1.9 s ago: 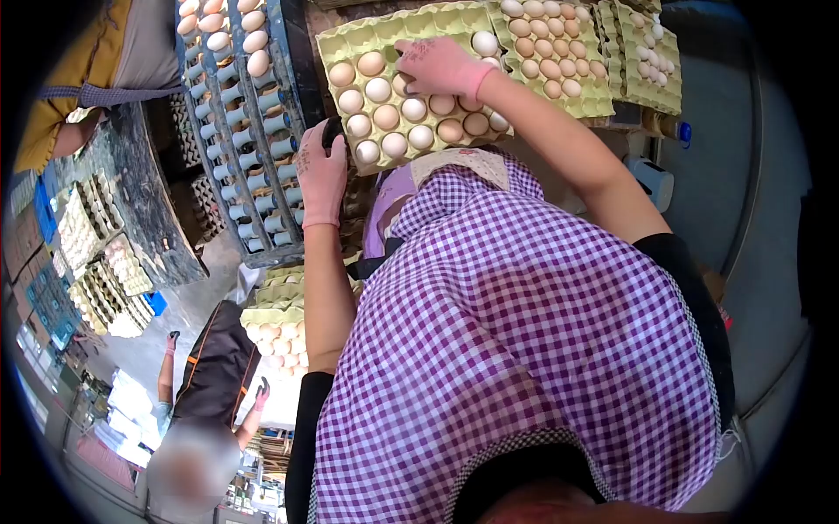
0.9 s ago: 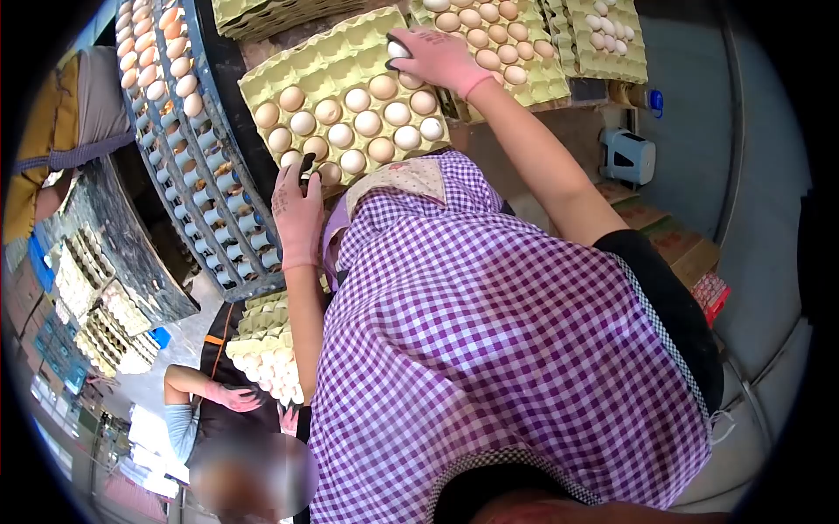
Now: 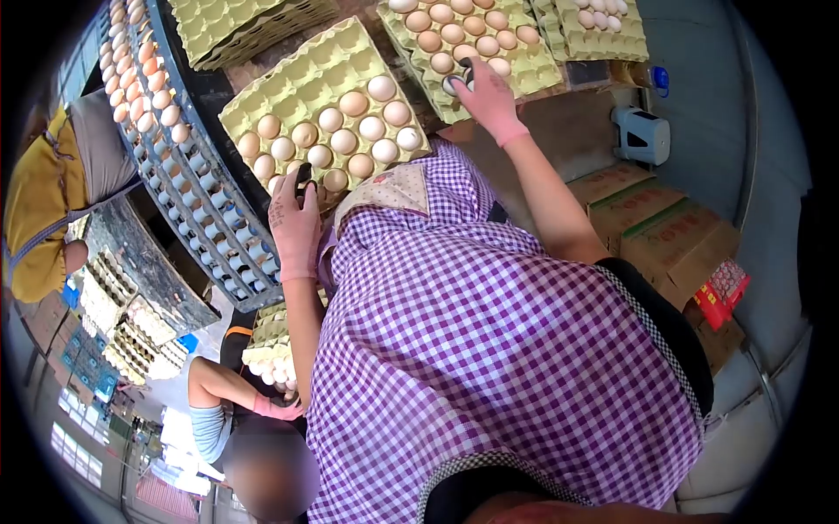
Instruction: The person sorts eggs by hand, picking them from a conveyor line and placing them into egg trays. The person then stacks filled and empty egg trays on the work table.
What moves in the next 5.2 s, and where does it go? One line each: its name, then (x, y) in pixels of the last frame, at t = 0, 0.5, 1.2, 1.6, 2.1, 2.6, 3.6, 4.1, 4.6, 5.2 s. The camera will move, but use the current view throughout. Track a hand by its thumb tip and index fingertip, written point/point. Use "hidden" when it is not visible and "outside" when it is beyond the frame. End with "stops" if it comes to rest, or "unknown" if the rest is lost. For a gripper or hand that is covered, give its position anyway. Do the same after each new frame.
tan egg: (249, 145) (249, 145) (222, 162) (206, 164) hidden hidden hidden hidden hidden hidden
tan egg: (269, 127) (269, 127) (235, 151) (234, 157) (229, 166) (203, 212) hidden hidden hidden hidden
pale egg: (381, 88) (381, 88) (348, 113) (381, 115) hidden hidden hidden hidden hidden hidden
tan egg: (354, 103) (354, 103) (354, 103) (332, 125) (298, 165) (262, 212) hidden hidden hidden hidden
pale egg: (277, 185) (277, 185) (277, 185) (277, 185) (277, 185) (277, 185) (277, 185) (296, 154) (283, 202) (286, 222)
tan egg: (298, 178) (298, 178) (298, 178) (298, 178) (298, 178) (298, 178) (298, 178) (298, 178) (299, 151) hidden
left hand: (312, 185)/(302, 170) (286, 179)/(259, 158) (247, 148)/(245, 135) (245, 153)/(227, 136) (263, 151)/(247, 136) (229, 186)/(210, 175) (237, 209)/(204, 215) (306, 164)/(282, 150) (290, 193)/(273, 178) (294, 213)/(280, 198)
right hand: (450, 87)/(465, 72) (377, 95)/(372, 62) (358, 86)/(356, 79) (375, 92)/(365, 82) (348, 135)/(335, 118) (333, 144)/(311, 117) (239, 132)/(218, 96) (282, 77)/(276, 80) (309, 143)/(317, 128) (347, 148)/(328, 141)

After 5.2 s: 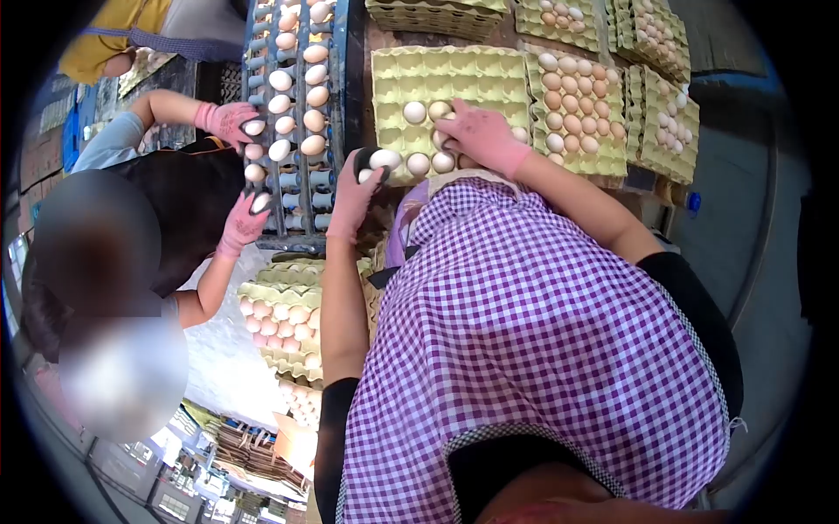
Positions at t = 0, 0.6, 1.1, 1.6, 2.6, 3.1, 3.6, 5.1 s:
white egg: (414, 113) (401, 144) hidden hidden hidden hidden hidden hidden
white egg: (443, 136) (449, 149) (238, 15) hidden hidden hidden hidden hidden
white egg: (418, 164) (418, 164) (418, 164) (418, 164) (418, 164) (399, 156) (379, 148) hidden
left hand: (385, 170)/(374, 153) (406, 145)/(401, 129) (253, 52)/(237, 50) (249, 5)/(229, 23) (283, 62)/(275, 56) (468, 146)/(474, 122) (399, 132)/(399, 128) (373, 164)/(350, 148)
right hand: (455, 142)/(443, 129) (469, 146)/(464, 120) outside outside (514, 16)/(514, 4) (528, 143)/(525, 120) (492, 123)/(495, 112) (468, 146)/(466, 120)

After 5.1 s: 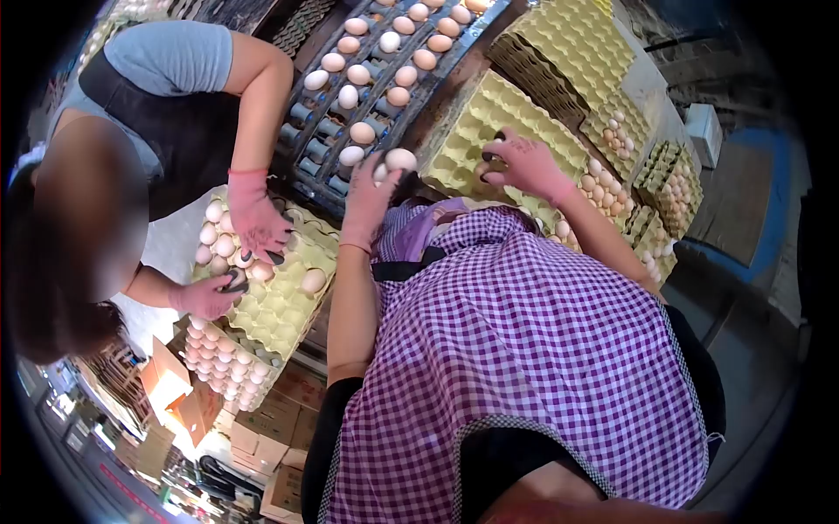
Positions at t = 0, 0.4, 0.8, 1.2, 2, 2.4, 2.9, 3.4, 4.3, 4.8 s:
speckled tan egg: (485, 172) (485, 172) (485, 172) (485, 172) (485, 172) (485, 172) (490, 156) (510, 177) (544, 215) (637, 199)
white egg: (556, 191) (556, 191) (556, 191) (556, 191) (556, 191) (556, 191) (542, 193) (527, 194) (561, 192) (664, 220)
left hand: (397, 173)/(378, 154) (330, 134)/(302, 128) (364, 161)/(348, 148) (389, 104)/(393, 103) outside outside (474, 174)/(477, 141) (476, 199)/(487, 178) (304, 184)/(287, 166) (401, 154)/(358, 144)
right hand: (487, 177)/(490, 154) (474, 81)/(479, 58) outside outside outside (569, 153)/(582, 141) (485, 166)/(500, 144) (514, 206)/(522, 186) (552, 194)/(539, 183) (652, 218)/(659, 220)

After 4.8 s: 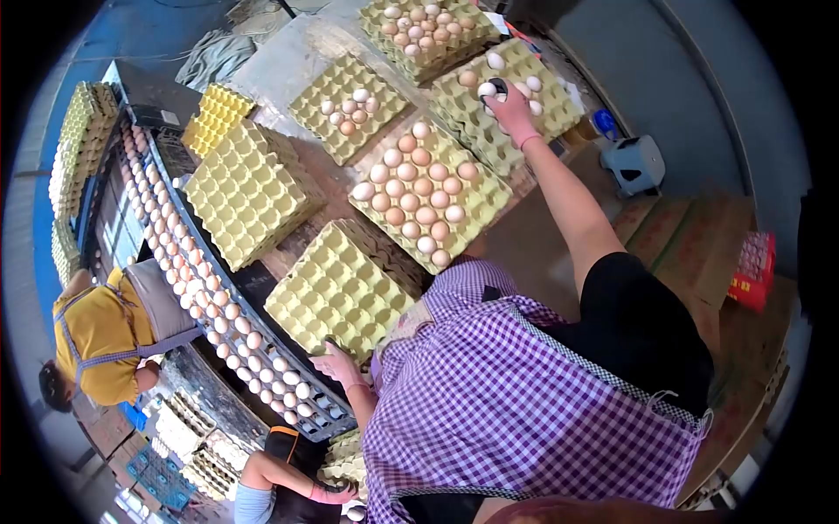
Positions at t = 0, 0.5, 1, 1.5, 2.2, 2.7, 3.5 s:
green pulp egg tray: (341, 296) (341, 296) (341, 296) (341, 296) (358, 305) (323, 334) (212, 283)
speckled tan egg: (442, 133) (471, 29) (432, 4) hidden hidden hidden hidden
left hand: (325, 339)/(309, 358) (333, 349)/(314, 370) (345, 348)/(320, 370) (363, 322)/(341, 342) (363, 315)/(339, 325) (350, 340)/(349, 340) (346, 361)/(340, 360)
right hand: (484, 97)/(494, 82) (460, 35)/(465, 29) outside (401, 138)/(394, 132) (433, 276)/(396, 255) (383, 301)/(356, 290) (269, 269)/(254, 238)

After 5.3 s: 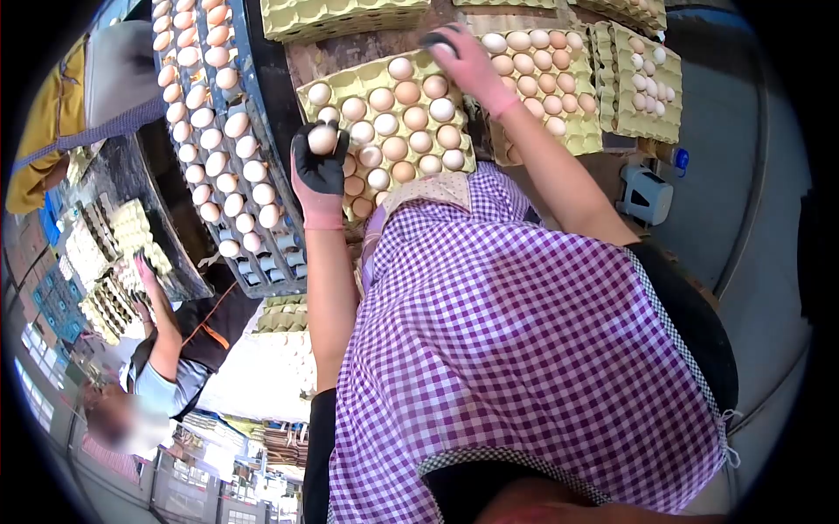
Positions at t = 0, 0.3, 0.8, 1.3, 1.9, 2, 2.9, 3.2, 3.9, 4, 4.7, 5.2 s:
pale egg: (401, 68) (416, 62) (440, 98) (458, 107) (467, 113) (511, 104) hidden hidden hidden hidden hidden hidden
pale egg: hidden hidden (469, 105) (464, 114) (460, 121) (505, 114) (479, 60) hidden hidden hidden hidden hidden
tan egg: (323, 139) (359, 98) (377, 107) (392, 122) (408, 139) (412, 143) hidden hidden hidden hidden hidden hidden
white egg: (442, 110) (442, 110) (442, 110) (442, 110) (442, 110) (442, 110) (442, 110) (442, 110) (419, 110) (429, 107) (457, 156) (479, 196)
pale pink egg: hidden hidden hidden hidden hidden hidden hidden hidden (435, 177) (435, 177) (450, 170) (460, 165)
left hand: (314, 134)/(320, 122) (390, 108)/(381, 95) (369, 120)/(364, 101) (375, 150)/(371, 127) (370, 173)/(353, 149) (410, 158)/(395, 130) (445, 53)/(439, 29) (453, 77)/(457, 56) (346, 240)/(338, 229) (360, 238)/(335, 218) (370, 192)/(363, 175) (353, 193)/(323, 171)
right hand: (427, 56)/(421, 40) (415, 69)/(409, 52) (458, 89)/(440, 69) (445, 123)/(436, 105) (455, 128)/(452, 107) (492, 121)/(495, 100) (467, 60)/(474, 45) (459, 94)/(463, 69) (425, 119)/(420, 94) (433, 117)/(433, 91) (428, 189)/(429, 165) (473, 176)/(463, 148)

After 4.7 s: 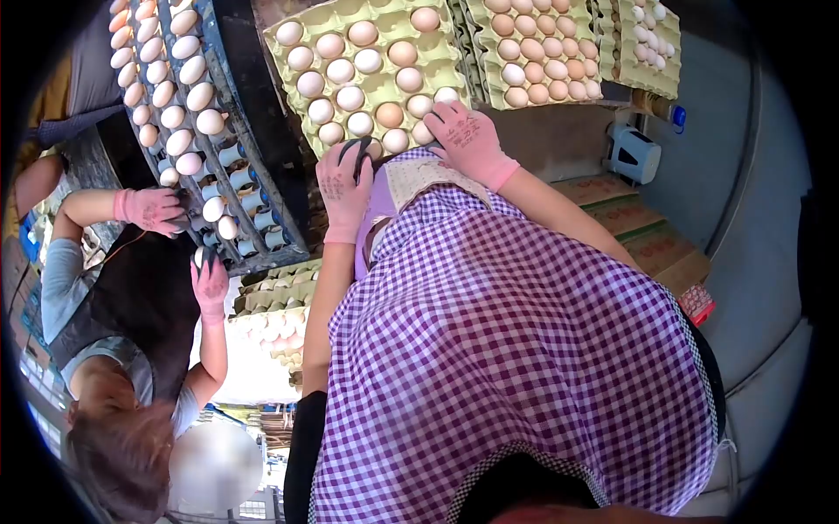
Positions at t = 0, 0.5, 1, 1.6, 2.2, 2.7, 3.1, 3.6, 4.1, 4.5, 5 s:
green pulp egg tray: (203, 3) (203, 3) (203, 3) (203, 3) outside hidden outside (297, 70) (301, 89) (275, 97) (103, 227)
white egg: (468, 98) (515, 144) hidden hidden hidden hidden hidden hidden hidden hidden hidden
pale pink egg: (457, 124) (469, 116) (582, 32) hidden hidden hidden hidden hidden hidden hidden hidden
pale egg: hidden hidden hidden hidden hidden hidden hidden outside outside outside (361, 11)
left hand: (369, 160)/(359, 142) (350, 164)/(314, 145) (363, 141)/(317, 123) (340, 136)/(304, 144) (332, 126)/(295, 136) (327, 127)/(290, 132) (335, 88)/(297, 87) (325, 143)/(288, 133) (321, 153)/(280, 152) (312, 163)/(264, 168) (178, 254)/(145, 265)
right hand: (434, 148)/(432, 122) (485, 127)/(469, 99) (577, 26)/(585, 14) outside outside outside (443, 53)/(454, 5) outside outside outside outside

